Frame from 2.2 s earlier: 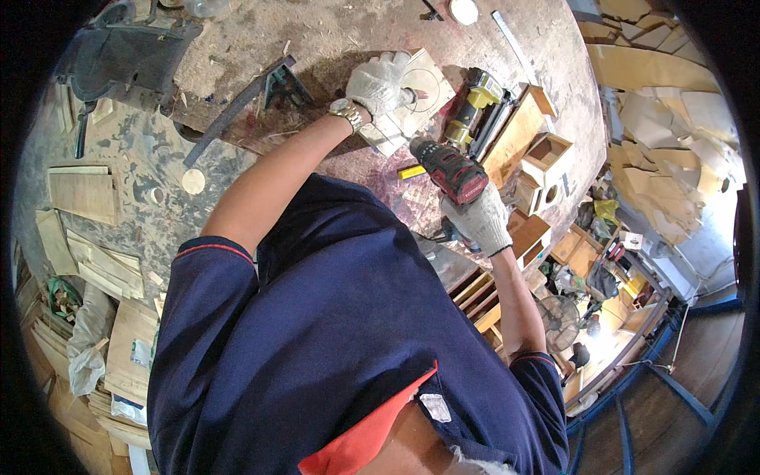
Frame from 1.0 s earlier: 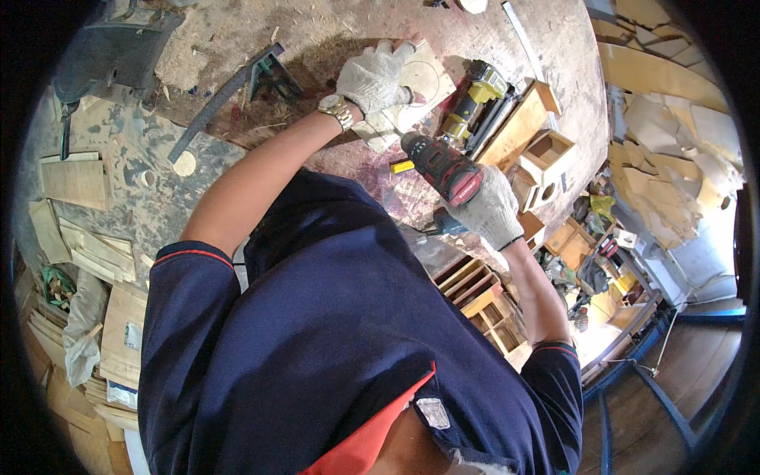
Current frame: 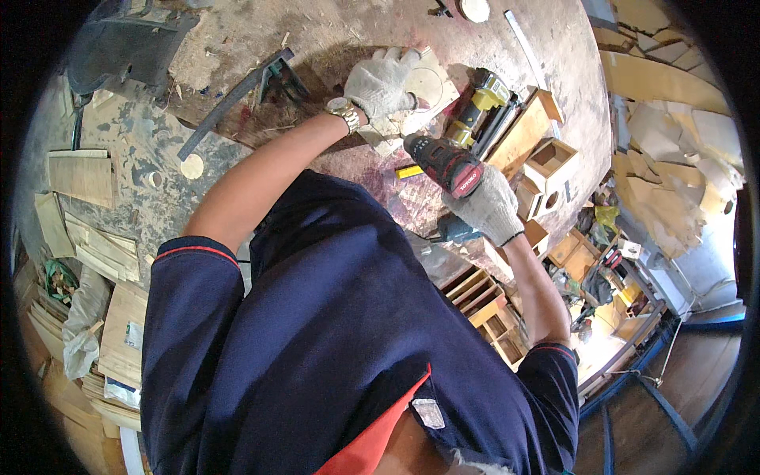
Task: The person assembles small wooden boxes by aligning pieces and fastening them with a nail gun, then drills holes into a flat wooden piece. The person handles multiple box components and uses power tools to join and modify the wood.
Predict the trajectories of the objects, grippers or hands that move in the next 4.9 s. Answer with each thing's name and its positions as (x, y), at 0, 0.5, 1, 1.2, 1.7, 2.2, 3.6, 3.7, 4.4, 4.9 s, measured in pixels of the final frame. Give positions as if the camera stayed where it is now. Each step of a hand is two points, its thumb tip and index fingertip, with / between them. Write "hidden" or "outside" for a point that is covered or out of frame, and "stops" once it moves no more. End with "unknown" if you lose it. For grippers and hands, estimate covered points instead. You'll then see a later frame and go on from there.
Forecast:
pale wooden box with a drawn circle: (401, 100) (398, 100) (397, 119) (386, 142) (386, 143) (389, 149) stops
red and black cordless drill: (446, 165) (448, 172) (430, 181) (408, 204) (403, 202) (405, 199) (416, 201) stops
left hand: (428, 95)/(419, 47) (432, 128)/(448, 139) (410, 135)/(429, 138) (397, 159)/(408, 162) (382, 148)/(397, 156) (407, 130)/(412, 112) (408, 124)/(406, 115) (408, 122)/(406, 114) (414, 122)/(408, 115) (419, 128)/(409, 114)
right hand: (445, 196)/(458, 173) (443, 199)/(452, 178) (425, 211)/(435, 191) (410, 225)/(417, 207) (399, 225)/(410, 208) (400, 230)/(414, 215) (399, 234)/(420, 207) (400, 233)/(420, 206) (400, 234)/(416, 209) (401, 234)/(415, 211)

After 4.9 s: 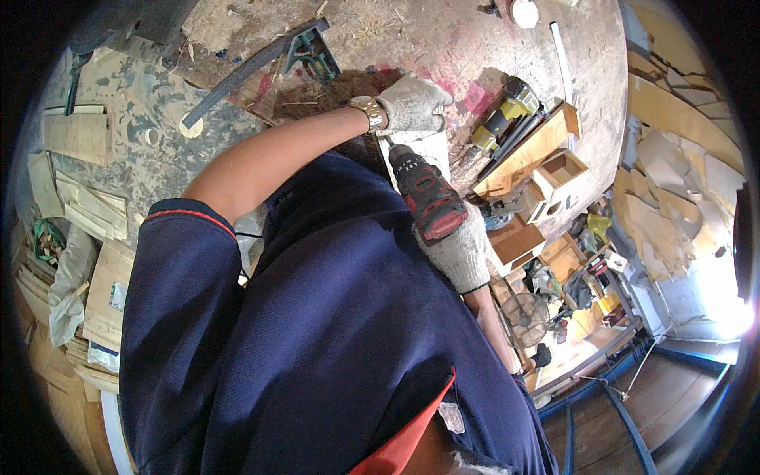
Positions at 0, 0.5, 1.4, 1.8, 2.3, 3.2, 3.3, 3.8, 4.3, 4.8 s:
pale wooden box with a drawn circle: (413, 141) (413, 142) (404, 153) (400, 148) (402, 150) stops
red and black cordless drill: (429, 195) (427, 191) (473, 245) (456, 263) (458, 253) (460, 244) (460, 244) (463, 242) stops
left hand: (446, 123)/(437, 107) (439, 125)/(439, 105) (436, 131)/(438, 106) (434, 123)/(433, 91) (437, 131)/(438, 99) (434, 133)/(437, 103) (436, 134)/(438, 104) (433, 138)/(434, 103) (432, 144)/(433, 105) (435, 146)/(431, 107)
right hand: (413, 229)/(430, 207) (410, 222)/(425, 203) (431, 269)/(451, 242) (412, 262)/(427, 253) (417, 251)/(429, 243) (421, 252)/(438, 240) stops

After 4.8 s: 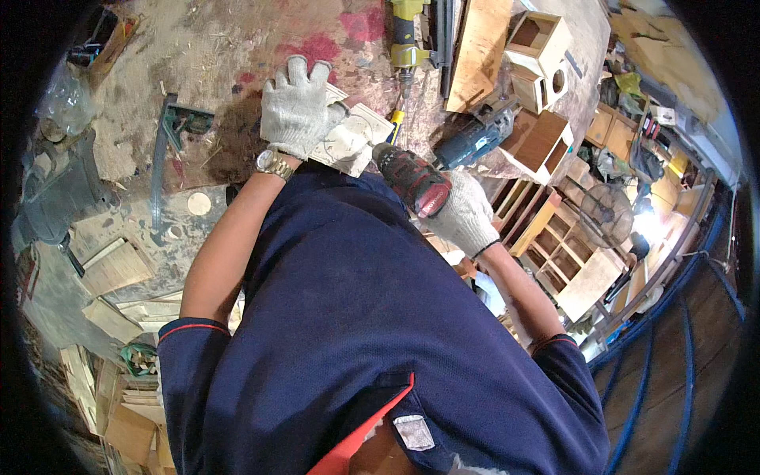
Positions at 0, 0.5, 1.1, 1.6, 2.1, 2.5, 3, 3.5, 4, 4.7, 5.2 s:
pale wooden box with a drawn circle: (337, 128) (335, 128) (328, 131) (295, 122) (293, 121) (293, 121) (308, 123) (321, 142) stops
red and black cordless drill: (412, 180) (402, 174) (521, 190) (499, 41) (481, 72) stops
blue and black jigsaw: (475, 137) (475, 137) (475, 137) (475, 137) (462, 125) (471, 125) (497, 192) (398, 230) (383, 226) (388, 217) (391, 216)
left hand: (355, 99)/(320, 69) (351, 99)/(315, 68) (348, 105)/(315, 73) (310, 89)/(267, 67) (195, 159)/(177, 163) (215, 158)/(199, 160) (303, 73)/(262, 73) (328, 95)/(297, 75) (330, 104)/(298, 84) (354, 182)/(340, 201) (354, 187)/(351, 190)
right hand: (417, 214)/(429, 191) (394, 191)/(413, 183) (491, 191)/(501, 167) (471, 45)/(488, 43) (488, 127)/(477, 130) (497, 133)/(483, 124) (514, 205)/(498, 189) (395, 284)/(407, 264) (381, 274)/(395, 258) (382, 247)/(390, 238) (381, 242)/(390, 235)

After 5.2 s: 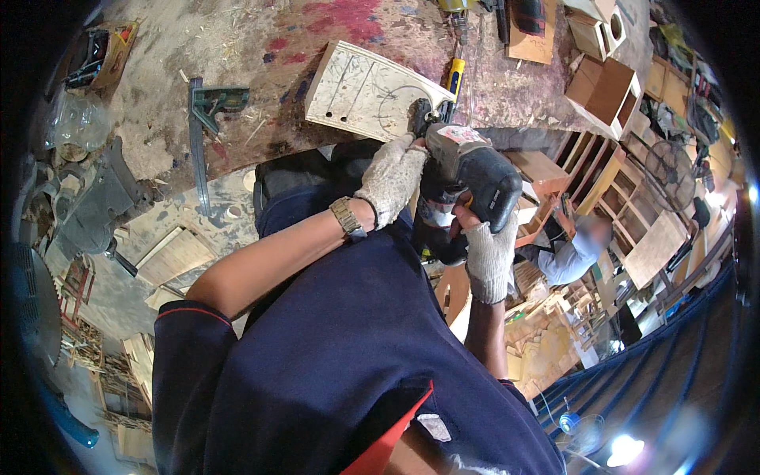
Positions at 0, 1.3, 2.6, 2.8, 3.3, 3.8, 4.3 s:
blue and black jigsaw: (465, 176) (463, 174) (456, 170) (456, 168) (458, 164) (460, 161) (464, 157)
left hand: (421, 146)/(418, 150) (382, 63)/(353, 45) (375, 66)/(347, 48) (374, 65)/(345, 49) stops

